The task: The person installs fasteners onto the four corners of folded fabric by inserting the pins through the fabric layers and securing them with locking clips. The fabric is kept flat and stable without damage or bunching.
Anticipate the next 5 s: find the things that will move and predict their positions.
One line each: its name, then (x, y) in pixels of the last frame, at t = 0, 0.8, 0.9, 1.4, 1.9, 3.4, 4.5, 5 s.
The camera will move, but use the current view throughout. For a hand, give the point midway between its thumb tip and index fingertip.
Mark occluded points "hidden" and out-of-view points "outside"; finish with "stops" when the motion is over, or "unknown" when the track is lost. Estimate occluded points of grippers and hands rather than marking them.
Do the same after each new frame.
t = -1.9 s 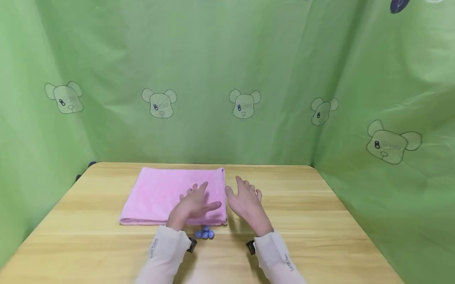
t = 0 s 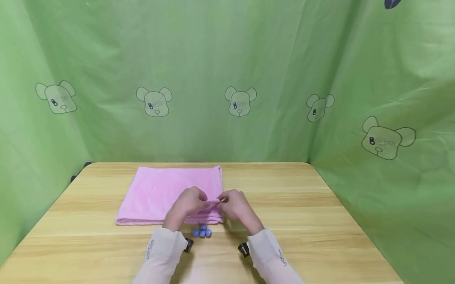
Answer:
left hand: (221, 205) (223, 202) (222, 202) stops
right hand: (230, 203) (228, 199) (229, 197) (247, 208) (249, 217) (224, 202) stops

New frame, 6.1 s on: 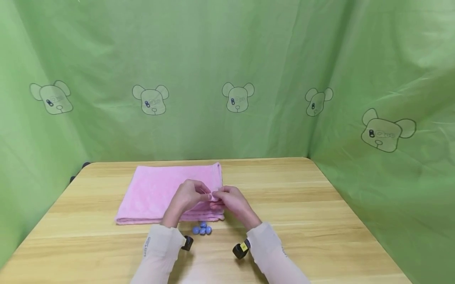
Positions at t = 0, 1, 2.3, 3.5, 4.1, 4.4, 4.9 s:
blue round fastener: (196, 230) (196, 231) hidden (206, 187) stops
left hand: (222, 195) (208, 229) (214, 186) (218, 186) stops

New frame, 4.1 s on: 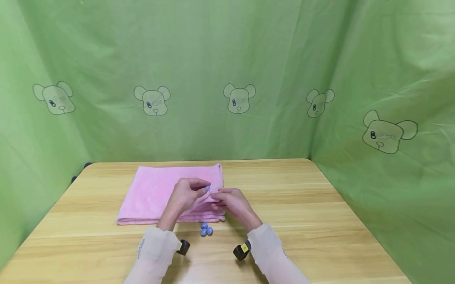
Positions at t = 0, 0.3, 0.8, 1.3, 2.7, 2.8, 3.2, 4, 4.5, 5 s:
left hand: (220, 187) (221, 187) (222, 188) (222, 186) (223, 196) (222, 197) (209, 188) (188, 187) (204, 185) (218, 210)

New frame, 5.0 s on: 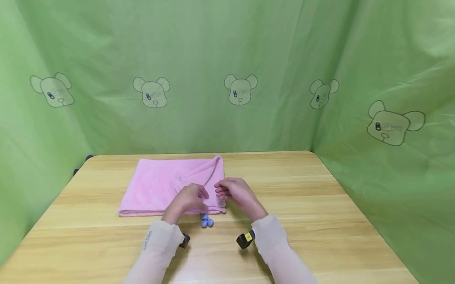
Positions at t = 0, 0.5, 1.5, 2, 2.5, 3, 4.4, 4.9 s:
left hand: (219, 203) (216, 204) (209, 196) (210, 197) (221, 196) (219, 192) (216, 191) (216, 190)
right hand: (228, 184) (227, 184) (226, 195) (229, 190) (229, 188) (231, 186) (251, 198) (239, 196)

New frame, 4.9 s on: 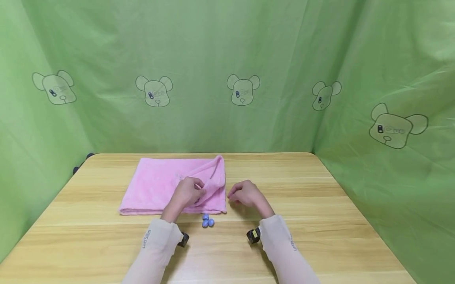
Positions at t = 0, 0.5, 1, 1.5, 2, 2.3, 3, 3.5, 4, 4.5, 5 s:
left hand: (217, 190) (220, 191) (220, 191) (220, 192) (224, 187) (226, 188) (225, 192) (225, 192) (221, 190) (218, 208) (220, 214)
right hand: (241, 197) (229, 196) (227, 197) (227, 196) (227, 195) (226, 196) (227, 192) stops

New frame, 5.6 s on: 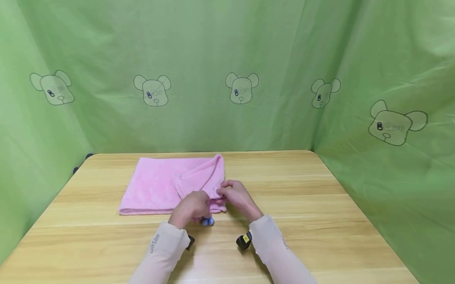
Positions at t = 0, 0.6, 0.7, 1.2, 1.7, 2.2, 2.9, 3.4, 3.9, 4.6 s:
blue round fastener: (204, 219) (206, 202) (206, 199) (207, 186) stops
left hand: (220, 213) (217, 199) (216, 193) (220, 186) stops

